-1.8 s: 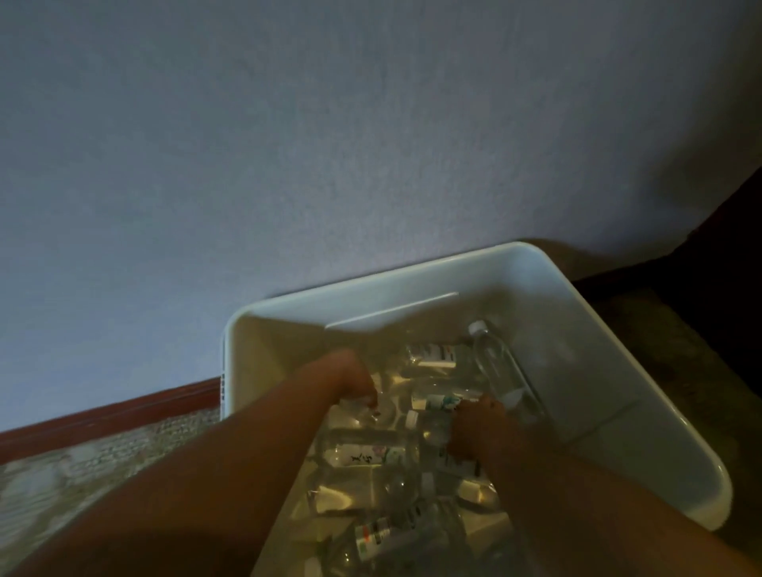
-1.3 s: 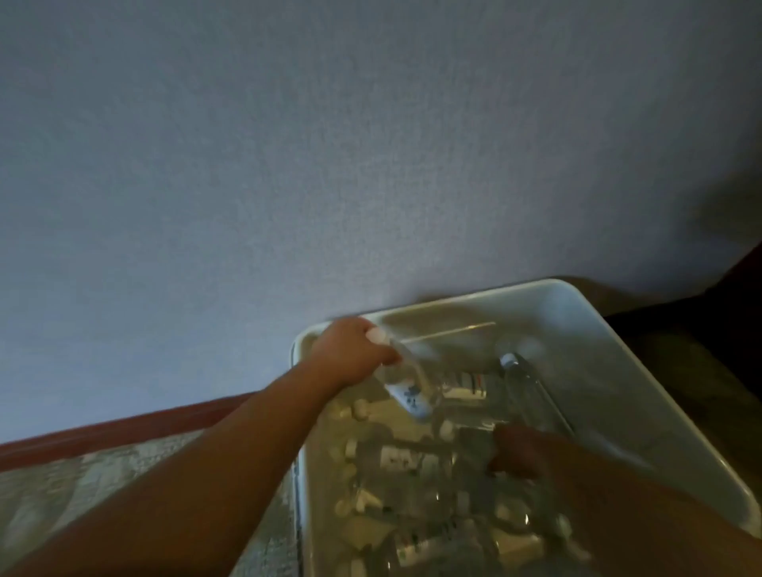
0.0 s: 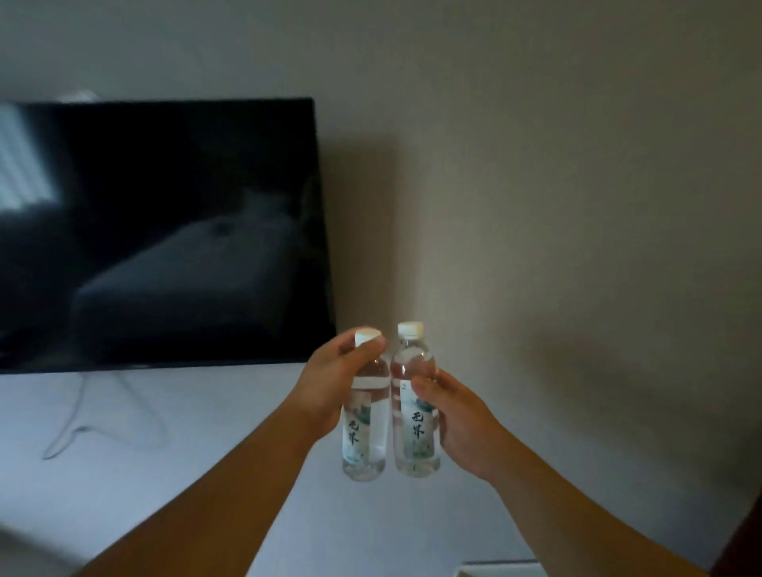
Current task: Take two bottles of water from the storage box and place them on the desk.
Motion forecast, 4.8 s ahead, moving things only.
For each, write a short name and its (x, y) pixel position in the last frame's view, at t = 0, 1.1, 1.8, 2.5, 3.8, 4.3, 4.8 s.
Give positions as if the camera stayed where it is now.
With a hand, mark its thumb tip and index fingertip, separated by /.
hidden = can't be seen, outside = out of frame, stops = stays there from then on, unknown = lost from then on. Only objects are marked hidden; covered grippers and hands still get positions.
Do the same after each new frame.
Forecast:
clear water bottle with white cap: (366, 408) hidden outside outside outside outside hidden
clear water bottle with white cap: (416, 402) outside outside outside outside outside hidden

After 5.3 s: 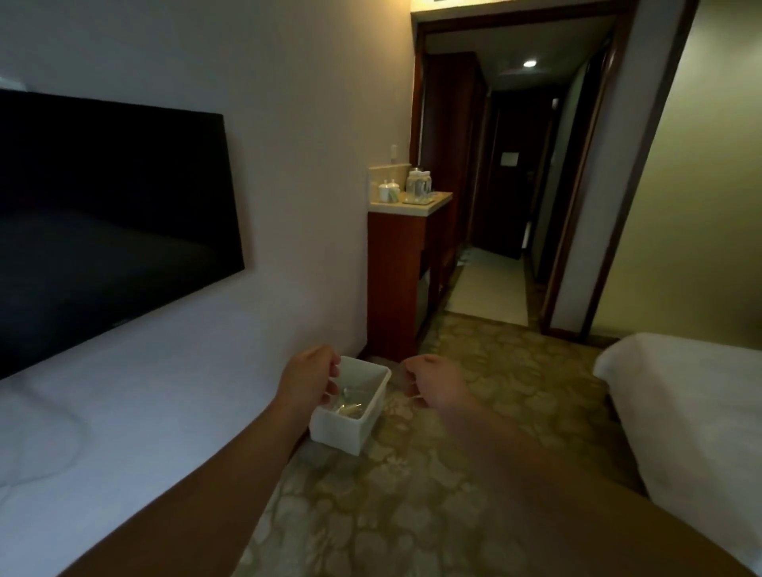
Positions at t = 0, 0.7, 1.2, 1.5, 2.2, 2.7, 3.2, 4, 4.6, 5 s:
clear water bottle with white cap: hidden hidden hidden hidden (346, 390) (337, 407) (329, 423) (324, 322) (332, 228) (336, 236)
clear water bottle with white cap: hidden hidden (338, 400) (338, 400) (338, 400) (337, 401) (335, 402) (330, 318) (321, 231) (332, 223)
left hand: (331, 359)/(341, 365) (380, 262)/(385, 265) (351, 263)/(355, 264) (335, 283)/(339, 282) (332, 384)/(336, 381) unknown
right hand: (409, 362)/(401, 367) (417, 270)/(413, 273) (376, 271)/(376, 272) (353, 284)/(352, 285) (344, 375)/(346, 376) unknown

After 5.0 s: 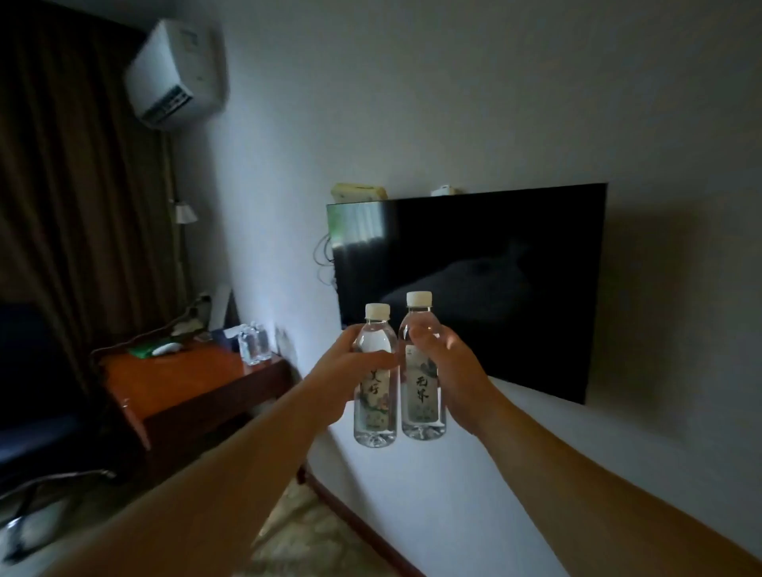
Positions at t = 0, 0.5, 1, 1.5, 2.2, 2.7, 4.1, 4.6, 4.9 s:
clear water bottle with white cap: (376, 377) (158, 357) (158, 331) (173, 332) (209, 330) (217, 336) (221, 328) hidden hidden
clear water bottle with white cap: (421, 368) (196, 355) (182, 331) (188, 329) (218, 332) (225, 339) (227, 331) hidden hidden
left hand: (398, 357)/(385, 332) (186, 343)/(178, 328) (175, 327)/(165, 316) (185, 332)/(182, 325) (218, 335)/(221, 330) (225, 347)/(228, 341) (226, 337)/(230, 341) (240, 327)/(239, 330) (208, 374)/(199, 379)
right hand: (410, 325)/(403, 327) (187, 330)/(190, 329) (171, 318)/(178, 320) (180, 324)/(192, 324) (217, 332)/(226, 332) (224, 343)/(240, 343) (239, 343)/(250, 342) (240, 337)/(241, 334) (176, 414)/(181, 410)

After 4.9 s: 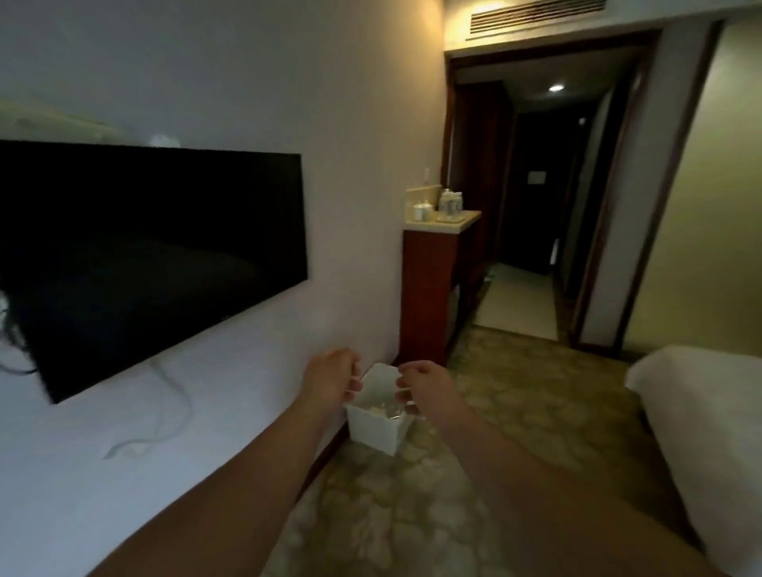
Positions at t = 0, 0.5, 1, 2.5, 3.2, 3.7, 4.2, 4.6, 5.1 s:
clear water bottle with white cap: hidden hidden hidden (389, 384) (384, 431) (382, 429) (368, 377) (368, 336) (363, 279)
clear water bottle with white cap: hidden hidden hidden (396, 418) (396, 418) (395, 419) (395, 379) (380, 332) (362, 277)
left hand: (353, 359)/(361, 365) (438, 285)/(439, 289) (432, 276)/(436, 277) (368, 369)/(371, 367) (381, 429)/(378, 433) (383, 434)/(375, 435) (374, 382)/(362, 388) (372, 339)/(363, 344) (360, 287)/(346, 295)
right hand: (405, 371)/(396, 373) (485, 299)/(481, 304) (464, 283)/(463, 285) (380, 368)/(380, 368) (385, 426)/(386, 429) (400, 428)/(392, 433) (389, 387)/(392, 397) (381, 343)/(379, 351) (353, 280)/(344, 292)

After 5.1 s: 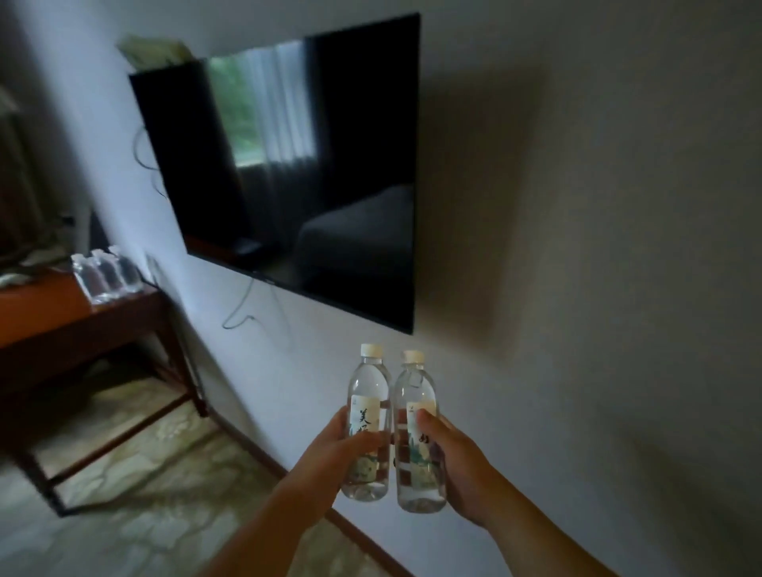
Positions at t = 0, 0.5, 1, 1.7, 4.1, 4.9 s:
clear water bottle with white cap: (368, 424) outside outside outside (66, 281) hidden
clear water bottle with white cap: (418, 433) (34, 282) outside outside (69, 284) hidden
left hand: (387, 442)/(378, 418) (10, 293)/(7, 272) outside outside (37, 324)/(60, 322) outside
right hand: (415, 417)/(400, 416) (19, 273)/(46, 274) outside outside (55, 289)/(87, 285) outside

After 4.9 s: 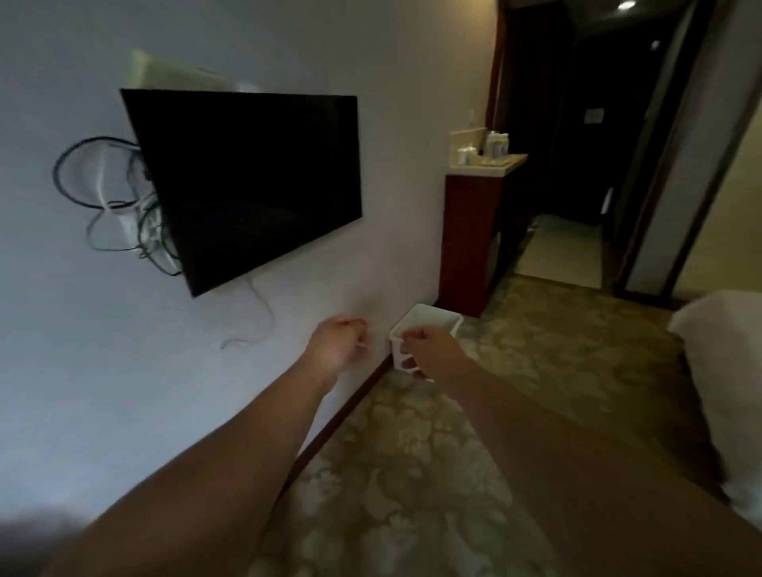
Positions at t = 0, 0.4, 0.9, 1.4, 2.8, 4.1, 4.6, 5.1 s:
clear water bottle with white cap: hidden hidden hidden hidden (441, 264) (438, 376) (440, 380) (413, 354)
clear water bottle with white cap: hidden hidden hidden hidden (436, 339) (436, 339) (432, 341) (422, 325)
left hand: (361, 328)/(371, 329) (525, 278)/(533, 281) (526, 239)/(526, 244) (503, 227)/(506, 229) (419, 245)/(421, 245) (433, 365)/(429, 370) (438, 369)/(435, 374) (415, 346)/(408, 346)
right hand: (403, 343)/(399, 347) (569, 299)/(561, 301) (562, 249)/(556, 257) (528, 233)/(525, 237) (429, 247)/(430, 250) (438, 349)/(436, 350) (445, 353)/(441, 353) (422, 338)/(416, 337)

